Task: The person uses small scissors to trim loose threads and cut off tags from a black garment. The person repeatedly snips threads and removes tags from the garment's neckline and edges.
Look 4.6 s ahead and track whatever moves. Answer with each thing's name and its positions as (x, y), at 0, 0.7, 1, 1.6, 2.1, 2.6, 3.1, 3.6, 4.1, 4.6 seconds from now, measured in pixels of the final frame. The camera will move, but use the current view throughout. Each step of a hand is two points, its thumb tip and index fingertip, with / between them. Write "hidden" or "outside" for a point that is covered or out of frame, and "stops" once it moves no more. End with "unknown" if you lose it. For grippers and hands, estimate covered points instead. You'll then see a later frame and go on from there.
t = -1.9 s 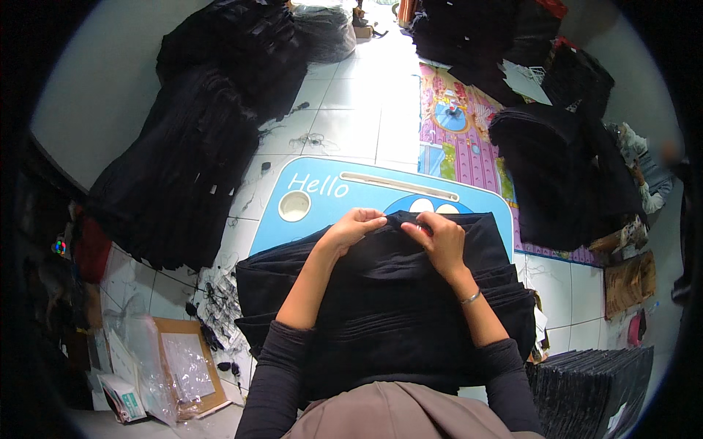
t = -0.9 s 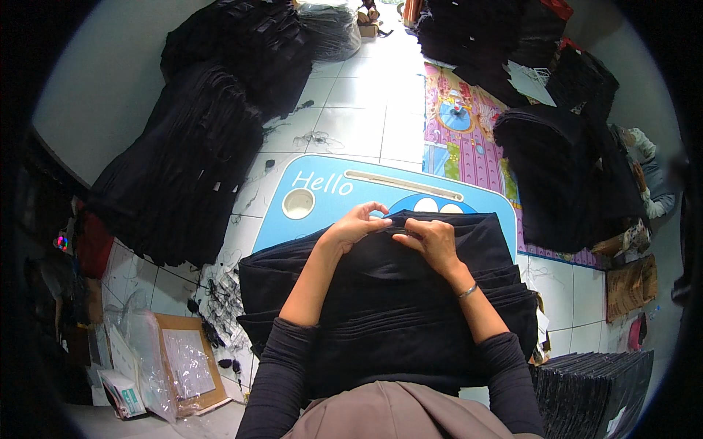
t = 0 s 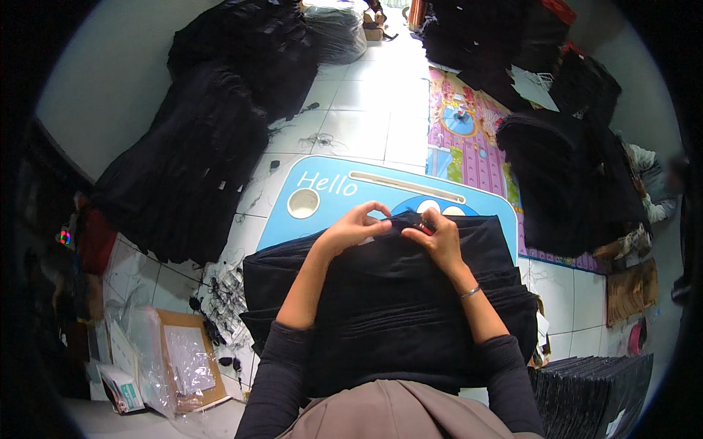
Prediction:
small red-handled thread snips: (424, 228) (399, 212) (375, 239) (354, 237) (347, 244) (327, 246) (342, 251) (355, 229) (378, 217) (329, 246)
black T-shirt with white neck label: (388, 263) (368, 264) (362, 267) (360, 267) (367, 266) (370, 270) (367, 268) stops
left hand: (389, 231)/(388, 220) (311, 245)/(305, 234) (312, 246)/(306, 234) (322, 248)/(313, 230) (326, 253)/(321, 238) (331, 254)/(327, 250) (308, 235)/(312, 246) (238, 212)/(238, 202) (323, 240)/(326, 246) (317, 239)/(323, 243)
right hand: (403, 230)/(425, 226) (407, 214)/(411, 210) (366, 237)/(373, 234) (340, 245)/(344, 253) (335, 254)/(339, 257) (326, 251)/(328, 245) (330, 252)/(353, 253) (350, 232)/(368, 236) (376, 224)/(380, 215) (326, 249)/(334, 251)

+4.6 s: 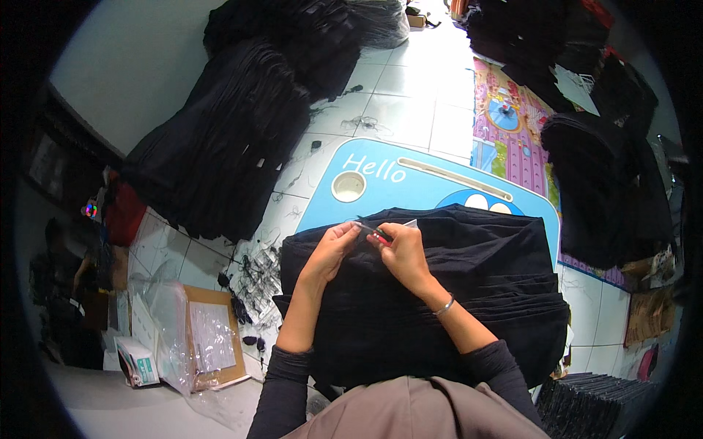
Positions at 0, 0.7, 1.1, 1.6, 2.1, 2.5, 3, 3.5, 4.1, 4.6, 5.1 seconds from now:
small red-handled thread snips: (373, 233) (465, 255) (416, 272) (406, 276) (380, 278) (395, 264) (395, 264) (490, 259) (482, 252) (495, 251) (480, 231)
black T-shirt with white neck label: (406, 258) (415, 274) (410, 289) (407, 293) (408, 291) (409, 278) (424, 280) (428, 277) (432, 274) (434, 275) (437, 285)
left hand: (360, 224)/(366, 230) (352, 268)/(356, 244) (366, 288)/(355, 270) (363, 278)/(361, 274) (356, 273)/(355, 272) (294, 194)/(297, 198) (329, 205)/(324, 193) (395, 253)/(384, 243) (395, 257)/(390, 249) (412, 270)/(407, 256) (431, 288)/(426, 280)
right hand: (370, 236)/(378, 238) (471, 263)/(470, 251) (425, 275)/(425, 267) (388, 279)/(406, 273) (371, 281)/(393, 279) (386, 263)/(401, 267) (392, 266)/(408, 263) (479, 265)/(484, 249) (476, 253)/(480, 245) (481, 246)/(482, 246) (481, 234)/(483, 229)

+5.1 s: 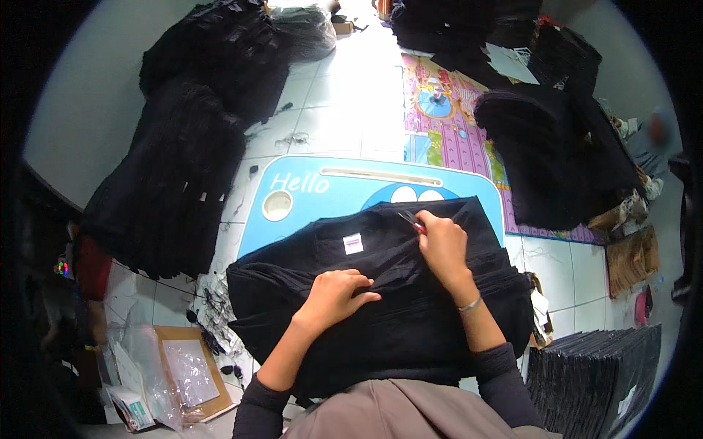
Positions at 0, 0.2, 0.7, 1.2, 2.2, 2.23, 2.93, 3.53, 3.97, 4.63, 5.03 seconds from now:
small red-handled thread snips: (414, 223) (387, 214) (398, 198) (385, 224) (403, 202) (403, 201) (403, 196) (402, 225) (406, 219) (361, 203) (352, 213)
black T-shirt with white neck label: (371, 244) (369, 254) (372, 252) (372, 257) (372, 249) (372, 249) (374, 252) (374, 257) (371, 251) (356, 253) (352, 255)
left hand: (373, 288)/(368, 281) (374, 243)/(371, 238) (375, 229)/(374, 222) (360, 216)/(358, 213) (355, 232)/(350, 222) (353, 232)/(349, 222) (395, 214)/(394, 210) (381, 212)/(381, 213) (317, 200)/(315, 199) (294, 242)/(298, 231) (299, 233)/(306, 231)
right hand: (415, 226)/(417, 220) (386, 218)/(393, 211) (392, 209)/(390, 207) (376, 226)/(396, 230) (398, 215)/(402, 218) (398, 215)/(403, 222) (397, 205)/(399, 217) (395, 226)/(414, 225) (402, 219)/(419, 225) (366, 207)/(374, 207) (342, 224)/(368, 220)

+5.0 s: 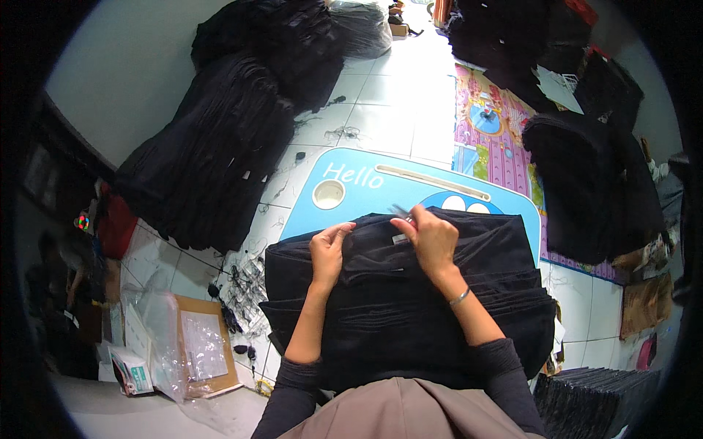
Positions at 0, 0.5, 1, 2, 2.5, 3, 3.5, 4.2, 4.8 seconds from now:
small red-handled thread snips: (403, 214) (374, 237) (426, 212) (387, 256) (379, 269) (371, 271) (443, 250) (448, 211) (438, 222)
black T-shirt with white neck label: (393, 255) (393, 261) (398, 252) (392, 280) (392, 283) (399, 278) (408, 276) hidden hidden
black T-shirt with white neck label: hidden hidden hidden (406, 234) (406, 234) (406, 234) (406, 234) (413, 251) (415, 253)
left hand: (346, 225)/(352, 224) (342, 221)/(349, 227) (241, 189)/(249, 147) (352, 286)/(344, 266) (351, 263)/(355, 257) (299, 215)/(306, 216) (380, 276)/(381, 259) (423, 225)/(415, 211) (422, 213)/(418, 211)
right hand: (392, 223)/(416, 223) (370, 239)/(390, 245) (415, 217)/(434, 216) (381, 260)/(396, 264) (375, 274)/(395, 275) (364, 276)/(385, 277) (433, 252)/(447, 252) (436, 220)/(451, 212) (432, 223)/(450, 230)

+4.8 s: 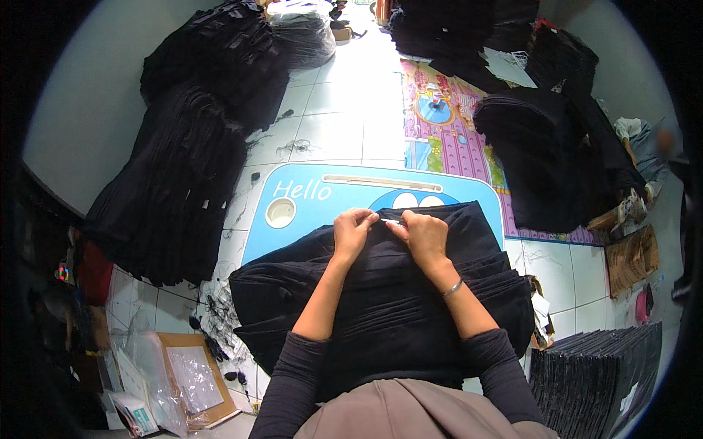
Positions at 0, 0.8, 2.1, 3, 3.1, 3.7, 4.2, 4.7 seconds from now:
small red-handled thread snips: (393, 222) (390, 224) (403, 200) (396, 222) (397, 220) (397, 223) (398, 216) (372, 214)
black T-shirt with white neck label: (377, 256) (375, 256) (377, 257) (376, 258) (376, 258) (377, 259) (371, 257) (355, 259)
left hand: (377, 215)/(373, 214) (357, 202)/(360, 204) (387, 222)/(385, 217) (377, 219)/(372, 216) (377, 217)/(371, 210) (381, 217)/(379, 216) (337, 213)/(326, 203) (300, 248)/(299, 242)
right hand: (387, 224)/(408, 228) (384, 225)/(403, 230) (398, 210)/(400, 218) (392, 226)/(408, 227) (395, 223)/(411, 225) (394, 224)/(412, 226) (390, 220)/(409, 220) (378, 219)/(381, 215)

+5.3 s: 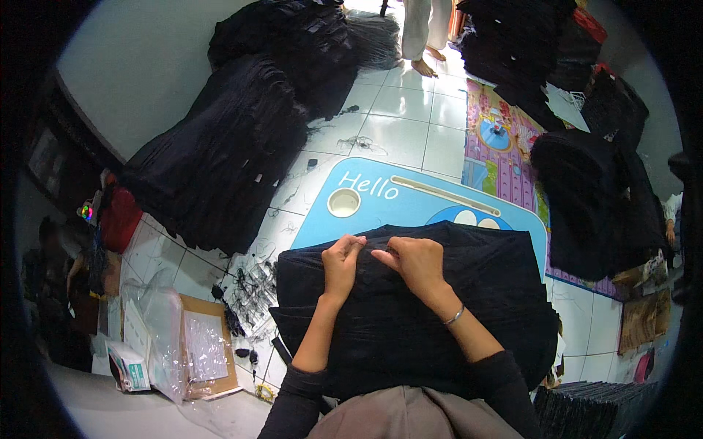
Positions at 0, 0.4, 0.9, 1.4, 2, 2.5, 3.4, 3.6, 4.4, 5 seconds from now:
small red-handled thread snips: (383, 251) (383, 252) (457, 230) (449, 218) (389, 285) (383, 278) (488, 265) (480, 257) (457, 221) (465, 220)
black T-shirt with white neck label: (399, 272) (400, 271) (406, 264) (408, 282) (405, 290) (405, 289) (425, 281) (423, 282) (422, 288) (414, 296)
left hand: (363, 240)/(364, 240) (361, 237)/(363, 240) (326, 207)/(326, 216) (346, 306)/(339, 311) (357, 314)/(357, 323) (348, 293)/(345, 302) (386, 272)/(394, 259) (435, 271)/(446, 257) (461, 288)/(461, 275) (426, 249)/(420, 236)
right hand: (374, 254)/(397, 257) (375, 253)/(397, 252) (448, 229)/(462, 224) (446, 224)/(455, 222) (381, 292)/(406, 284) (376, 283)/(400, 281) (477, 266)/(476, 257) (471, 259)/(472, 254) (457, 234)/(464, 229) (456, 228)/(462, 235)

